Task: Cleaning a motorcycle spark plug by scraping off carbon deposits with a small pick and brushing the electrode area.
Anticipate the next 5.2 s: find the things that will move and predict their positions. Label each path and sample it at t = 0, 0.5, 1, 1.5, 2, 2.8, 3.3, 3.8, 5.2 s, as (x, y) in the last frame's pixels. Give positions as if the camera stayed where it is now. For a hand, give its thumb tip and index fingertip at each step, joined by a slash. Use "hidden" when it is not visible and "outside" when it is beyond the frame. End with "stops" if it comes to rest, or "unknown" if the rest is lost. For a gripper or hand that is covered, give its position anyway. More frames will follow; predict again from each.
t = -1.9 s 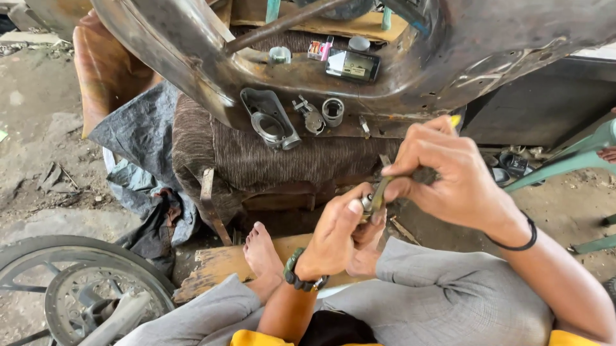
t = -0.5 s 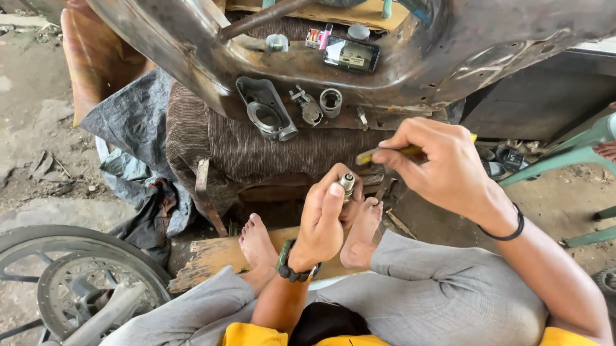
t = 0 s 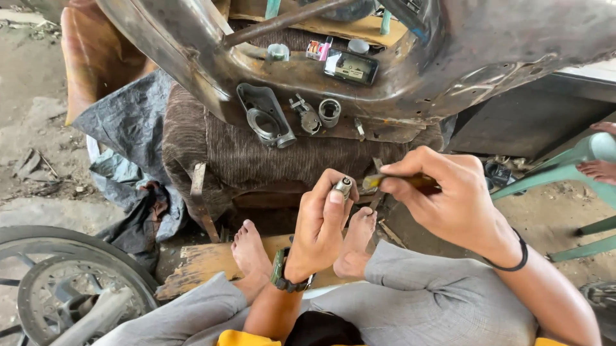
yellow-handled wire brush: (419, 181) (423, 176) (413, 188) (429, 181) (430, 159) (400, 154) (416, 172) (412, 179) (399, 188)
left hand: (337, 190)/(353, 201) (347, 190)/(358, 191) (354, 195)/(360, 186) (349, 191)/(350, 178) (352, 192)/(355, 179) (347, 193)/(351, 184) (338, 184)/(345, 177) (360, 187)/(365, 178) (345, 191)/(354, 188)
right hand: (382, 183)/(386, 173) (386, 178)/(387, 169) (379, 192)/(386, 185) (385, 184)/(395, 179) (387, 168)/(396, 161) (367, 156)/(375, 155) (383, 169)/(386, 164) (379, 178)/(384, 175) (371, 192)/(368, 183)

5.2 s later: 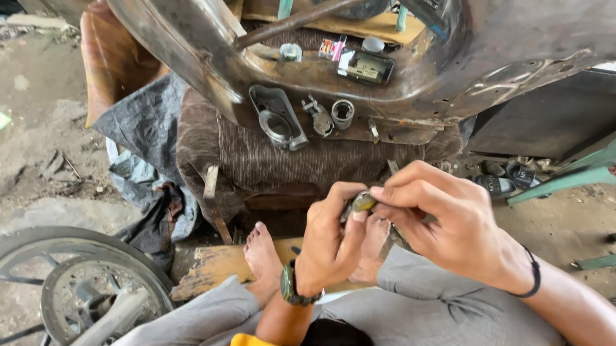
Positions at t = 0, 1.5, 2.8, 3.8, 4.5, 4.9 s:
metal spark plug: (349, 207) (356, 198) (344, 199) (342, 201) (337, 188) (339, 188)
yellow-handled wire brush: (416, 202) (431, 206) (419, 187) (418, 191) (416, 179) (412, 182)
left hand: (357, 203)/(366, 198) (356, 208)/(364, 196) (347, 207)/(357, 200) (340, 206)/(352, 202) (344, 197)/(349, 186) (347, 198)/(350, 188)
right hand: (385, 205)/(382, 196) (394, 202)/(397, 197) (384, 191)/(389, 187) (383, 188)/(384, 184) (374, 183)/(380, 180) (372, 182)/(377, 177)

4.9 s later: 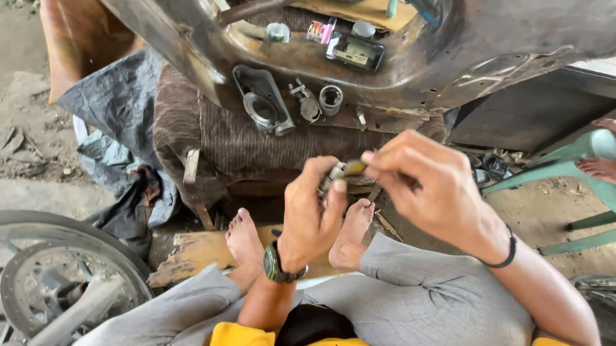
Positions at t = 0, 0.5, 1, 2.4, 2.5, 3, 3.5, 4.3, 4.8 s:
metal spark plug: (332, 176) (324, 182) (334, 178) (256, 180) (246, 182) (239, 160) (236, 157) (258, 154) (267, 149)
yellow-handled wire brush: (406, 172) (411, 164) (417, 177) (426, 117) (430, 107) (392, 97) (382, 95) (386, 108) (386, 111)
left hand: (340, 187)/(342, 176) (333, 185)/(334, 176) (343, 184)/(341, 172) (254, 184)/(276, 181) (243, 185)/(263, 181) (236, 164)/(256, 165) (233, 158)/(251, 160) (255, 154)/(269, 154) (267, 149)/(276, 147)
right hand: (366, 171)/(371, 166) (371, 166)/(376, 163) (384, 175)/(383, 165) (390, 122)/(394, 107) (394, 112)/(400, 96) (364, 93)/(361, 62) (355, 85)/(359, 52) (364, 95)/(374, 64) (366, 99)/(380, 66)

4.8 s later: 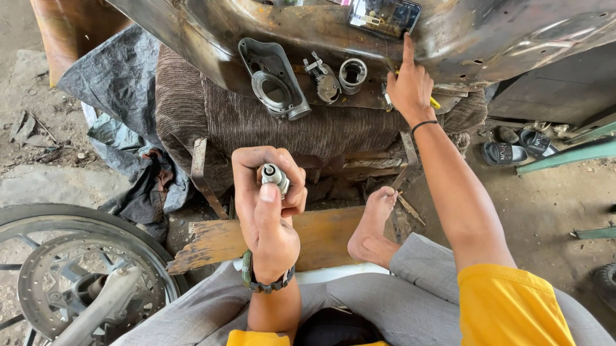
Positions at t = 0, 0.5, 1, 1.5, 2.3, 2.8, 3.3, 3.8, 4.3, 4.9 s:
metal spark plug: (273, 177) (306, 144) (308, 144) (312, 143) (305, 144) (304, 140) (306, 138) (310, 140) (301, 138) (298, 139)
yellow-handled wire brush: (416, 88) (441, 77) (419, 78) (424, 76) (431, 65) (432, 68) (426, 65) (422, 69) (418, 66) (401, 63)
left hand: (272, 183)/(284, 169) (303, 153)/(311, 147) (305, 153)/(311, 145) (308, 151)/(316, 145) (302, 150)/(309, 146) (300, 147)/(306, 143) (302, 145)/(308, 141) (308, 148)/(314, 142) (297, 145)/(304, 141) (295, 145)/(301, 139)
right hand: (393, 74)/(411, 33) (407, 74)/(415, 43) (394, 77)/(402, 31) (396, 72)/(406, 26) (403, 60)/(418, 16) (405, 60)/(415, 18) (397, 62)/(393, 22) (392, 63)/(393, 22) (391, 61)/(396, 17) (371, 57)/(371, 18)

